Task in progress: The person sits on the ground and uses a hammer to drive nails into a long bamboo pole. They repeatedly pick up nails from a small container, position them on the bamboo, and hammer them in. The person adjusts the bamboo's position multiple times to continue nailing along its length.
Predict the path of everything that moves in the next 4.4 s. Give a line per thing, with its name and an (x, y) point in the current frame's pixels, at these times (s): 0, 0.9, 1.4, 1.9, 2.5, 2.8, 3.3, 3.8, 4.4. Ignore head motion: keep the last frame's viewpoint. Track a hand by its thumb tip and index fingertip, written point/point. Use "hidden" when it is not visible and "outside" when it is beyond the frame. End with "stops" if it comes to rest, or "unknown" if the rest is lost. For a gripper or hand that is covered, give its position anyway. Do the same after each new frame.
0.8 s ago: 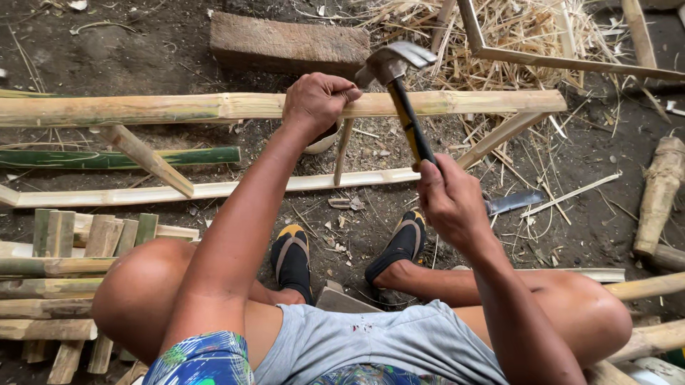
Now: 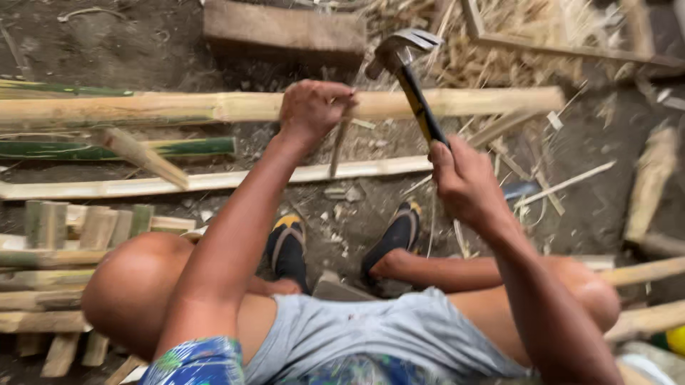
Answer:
claw hammer with black and yellow handle: (416, 99) (582, 102) (448, 102) (407, 122) (398, 112) (408, 126) (391, 121) (391, 100) (403, 112)
long bamboo pole frame with crosspieces: (219, 108) (231, 121) (232, 120) (237, 120) (235, 118) (243, 119) (220, 120) (229, 108) (229, 121)
left hand: (360, 106)/(357, 109) (322, 128)/(321, 129) (321, 123)/(316, 128) (323, 124)/(319, 126) (317, 149)/(319, 147) (326, 135)/(325, 135) (316, 128)/(313, 126) (343, 138)/(348, 131) (356, 104)/(356, 106)
right hand: (440, 147)/(441, 165) (497, 148)/(482, 176) (444, 162)/(447, 174) (439, 152)/(445, 173) (413, 149)/(419, 166) (418, 159)/(422, 174) (404, 156)/(404, 169) (400, 135)/(403, 151) (411, 155)/(405, 171)

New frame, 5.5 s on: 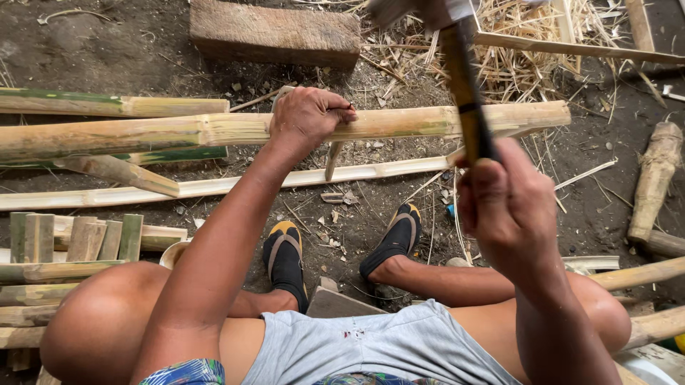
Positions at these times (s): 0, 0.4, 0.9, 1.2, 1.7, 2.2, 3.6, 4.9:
claw hammer with black and yellow handle: (466, 91) (516, 84) (541, 81) (395, 121) (393, 117) (461, 83) (479, 122) (352, 40)
long bamboo pole frame with crosspieces: (203, 129) (202, 128) (204, 139) (203, 127) (202, 126) (214, 135) (415, 113) (409, 87)
left hand: (351, 112)/(351, 114) (350, 109)/(352, 114) (353, 153)/(327, 96) (340, 149)/(310, 133) (335, 145)/(309, 127) (341, 151)/(313, 134) (381, 145)/(394, 98) (265, 174)/(270, 176)
right hand: (469, 164)/(456, 176) (501, 163)/(483, 177) (544, 163)/(515, 178) (434, 166)/(434, 180) (443, 164)/(442, 181) (484, 144)/(474, 171) (472, 171)/(467, 188) (352, 74)/(363, 86)

